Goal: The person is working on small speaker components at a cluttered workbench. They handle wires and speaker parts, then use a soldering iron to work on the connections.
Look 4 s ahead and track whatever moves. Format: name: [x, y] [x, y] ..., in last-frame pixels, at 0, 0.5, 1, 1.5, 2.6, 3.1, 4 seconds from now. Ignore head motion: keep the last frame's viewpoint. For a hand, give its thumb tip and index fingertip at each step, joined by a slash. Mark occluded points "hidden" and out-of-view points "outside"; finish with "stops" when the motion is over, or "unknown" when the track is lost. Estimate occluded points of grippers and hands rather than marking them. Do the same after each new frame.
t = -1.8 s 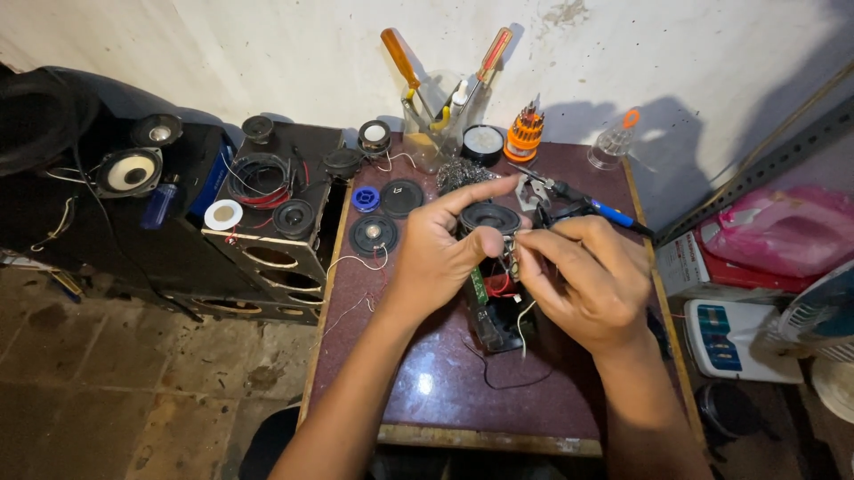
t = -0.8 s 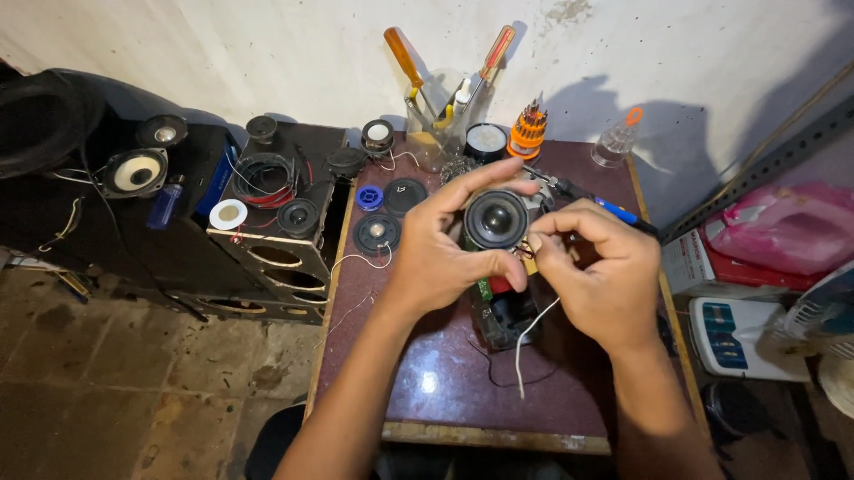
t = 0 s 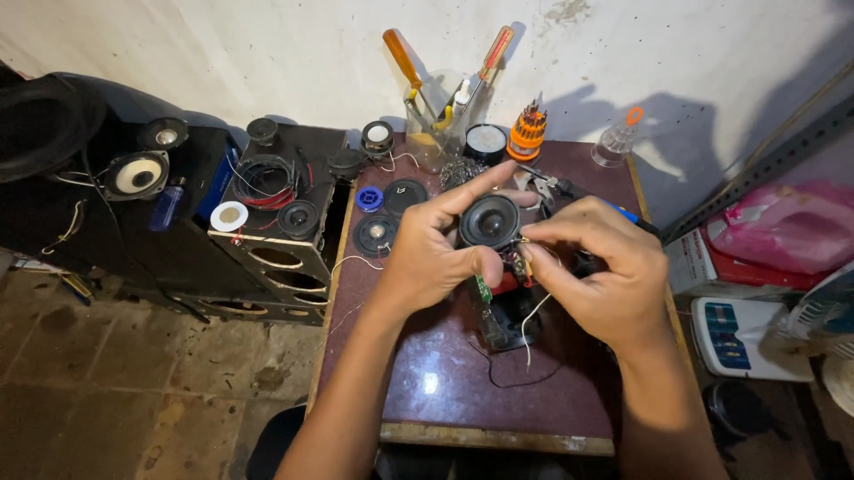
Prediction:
small round black speaker driver: [490, 223] [487, 218] [495, 229] [495, 230] [528, 280] [547, 261] [540, 266]
short white wire: [527, 320] [520, 327] [641, 300] [570, 353] [564, 352] [565, 338] [568, 331]
left hand: [515, 286]/[511, 168] [512, 273]/[502, 162] [520, 301]/[519, 176] [507, 291]/[518, 180] [512, 237]/[551, 231] [546, 259]/[550, 252] [532, 251]/[534, 252]
right hand: [523, 242]/[525, 226] [528, 233]/[523, 231] [532, 261]/[526, 262] [533, 256]/[532, 244] [552, 252]/[550, 258] [563, 237]/[562, 239] [554, 240]/[548, 247]

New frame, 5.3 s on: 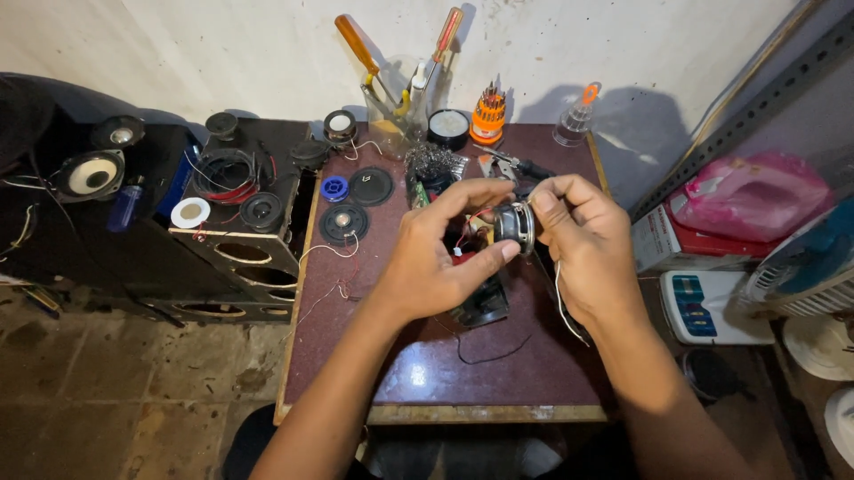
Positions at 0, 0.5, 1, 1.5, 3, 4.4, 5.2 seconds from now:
small round black speaker driver: [514, 227] [511, 231] [512, 233] [497, 221] [504, 228] [498, 217] [496, 211]
short white wire: [558, 287] [552, 288] [552, 290] [542, 296] [543, 299] [579, 330] [549, 319]
left hand: [515, 244]/[512, 185] [524, 253]/[523, 199] [521, 258]/[508, 212] [509, 243]/[504, 178] [519, 240]/[512, 206] [503, 228]/[502, 191] [519, 224]/[497, 173]
right hand: [540, 191]/[531, 194] [536, 195]/[527, 196] [533, 195]/[524, 200] [527, 201]/[527, 201] [535, 207]/[529, 204] [523, 217]/[522, 217] [519, 214]/[528, 214]

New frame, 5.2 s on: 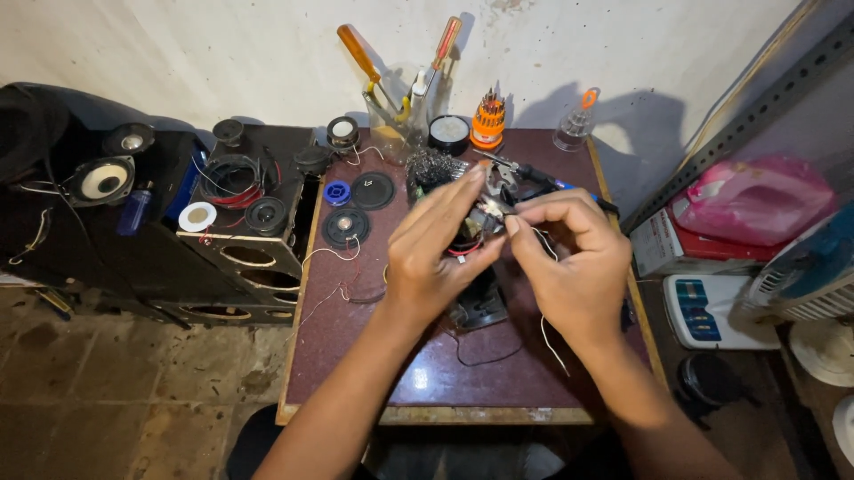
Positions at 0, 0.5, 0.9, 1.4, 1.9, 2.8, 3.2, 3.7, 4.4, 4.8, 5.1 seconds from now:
small round black speaker driver: [490, 213] [488, 210] [488, 210] [421, 178] [343, 187] [196, 207] [132, 215] [370, 225] [357, 231] [349, 234] [355, 225]
short white wire: [543, 320] [529, 326] [524, 319] [549, 292] [488, 283] [361, 206] [270, 140] [243, 156] [218, 170] [213, 171] [220, 173]
left hand: [513, 227]/[490, 176] [504, 225]/[488, 184] [508, 224]/[483, 187] [446, 193]/[397, 152] [389, 192]/[312, 159] [234, 206]/[143, 185] [173, 211]/[58, 198] [384, 243]/[359, 196] [357, 252]/[346, 208] [362, 244]/[347, 204] [368, 245]/[351, 208]
right hand: [514, 216]/[523, 217] [511, 217]/[517, 222] [522, 217]/[527, 223] [533, 212]/[523, 212] [515, 210]/[515, 205] [382, 143]/[381, 154] [319, 47]/[318, 70] [225, 16]/[238, 35] [234, 131]/[243, 134] [246, 141]/[249, 143] [255, 125]/[258, 124]

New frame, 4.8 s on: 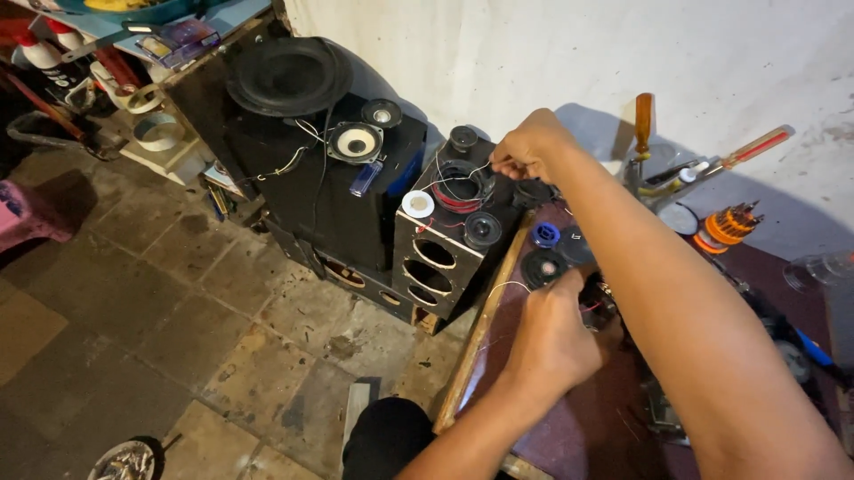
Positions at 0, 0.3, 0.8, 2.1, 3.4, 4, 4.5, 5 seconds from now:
small round black speaker driver: [596, 301] [607, 295] [649, 307] outside [852, 437] [842, 438] [842, 437] [849, 441]
left hand: [614, 320]/[604, 271] [620, 323]/[607, 276] [664, 335]/[651, 265] outside/[853, 470] [846, 474]/[842, 470] [837, 474]/[833, 468] [837, 473]/[849, 470] outside/[853, 479]
right hand: [493, 162]/[493, 164] [512, 152]/[512, 151] [646, 221]/[630, 198] [831, 447]/outside [799, 462]/[829, 369] [793, 472]/[824, 386] [770, 454]/[844, 411] [777, 453]/[824, 384]

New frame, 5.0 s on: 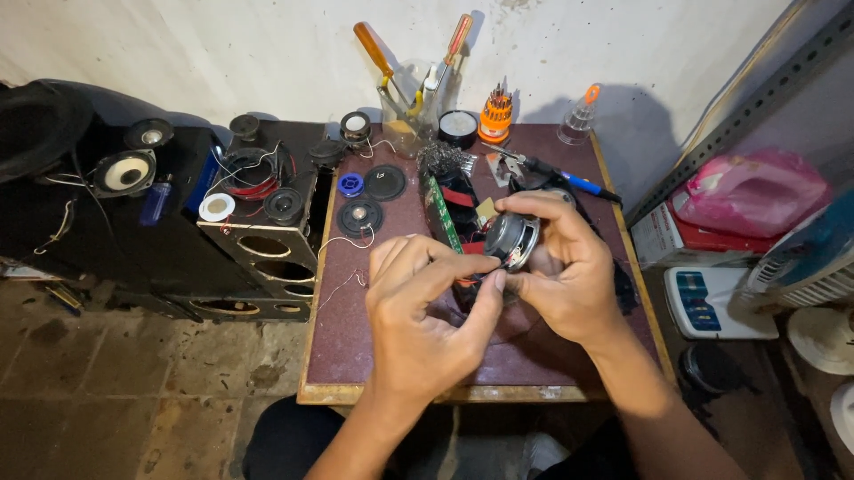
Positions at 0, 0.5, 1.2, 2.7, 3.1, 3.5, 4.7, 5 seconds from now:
small round black speaker driver: [512, 240] [513, 242] [448, 284] [417, 300] [389, 293] [371, 288] [407, 306] [409, 310]
black casing with green circuit board: [456, 216] [456, 216] [456, 216] [456, 216] [456, 216] [456, 216] [456, 216] [465, 233]
black panel with two speakers: [607, 273] [607, 273] [607, 273] [591, 246] [745, 348] outside outside outside
left hand: [498, 271]/[498, 266] [501, 275]/[498, 273] [442, 287]/[447, 229] [426, 304]/[412, 277] [385, 288]/[383, 268] [369, 283]/[368, 268] [418, 310]/[402, 282] [421, 317]/[408, 287]
right hand: [492, 275]/[507, 206] [490, 270]/[510, 210] [433, 304]/[450, 254] [591, 285]/[666, 240] [761, 442]/[842, 373] outside [501, 294]/[561, 234] [442, 268]/[511, 219]

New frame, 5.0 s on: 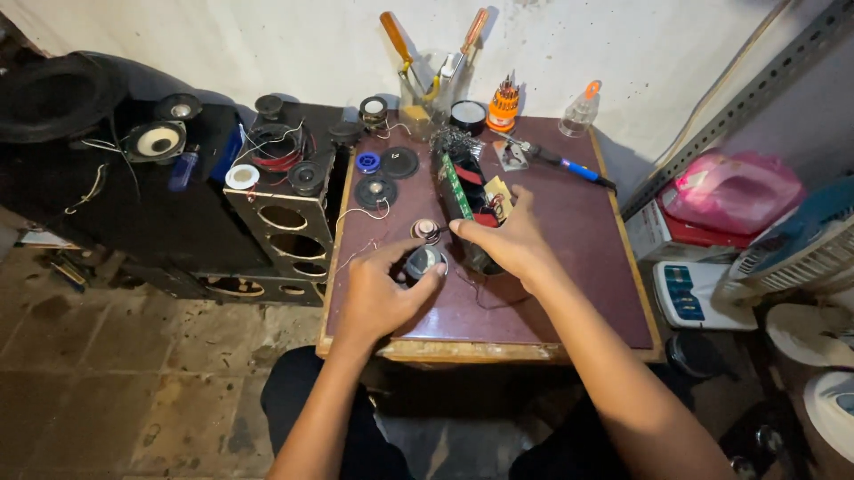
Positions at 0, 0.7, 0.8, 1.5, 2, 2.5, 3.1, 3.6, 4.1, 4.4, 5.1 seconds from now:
small round black speaker driver: [426, 264] [428, 262] [424, 259] [424, 267] [418, 275] [459, 273] [438, 269] [432, 273] [427, 274] [426, 276] [418, 282]
black casing with green circuit board: [474, 207] [593, 220] [630, 229] [793, 358] [779, 426] [735, 398] hidden hidden hidden hidden hidden
thin dark wire: [494, 307] [494, 307] [494, 307] [494, 307] [494, 307] [494, 307] [494, 307] [494, 307] [483, 302] [497, 286] [261, 80]
left hand: [436, 270]/[425, 244] [433, 269]/[424, 238] [428, 260]/[417, 235] [428, 267]/[418, 242] [438, 288]/[427, 272] [475, 280]/[462, 253] [456, 282]/[436, 249] [451, 287]/[430, 246] [447, 287]/[428, 251] [447, 291]/[428, 246] [440, 282]/[412, 272]
right hand: [455, 230]/[517, 193] [630, 253]/[614, 216] [679, 266]/[635, 226] [848, 433]/[853, 338] [780, 420]/[811, 451] [720, 381]/[759, 408] [697, 383]/[767, 411] [742, 372]/[775, 370] [467, 318]/[484, 295] [491, 290]/[488, 289] [255, 125]/[268, 140]

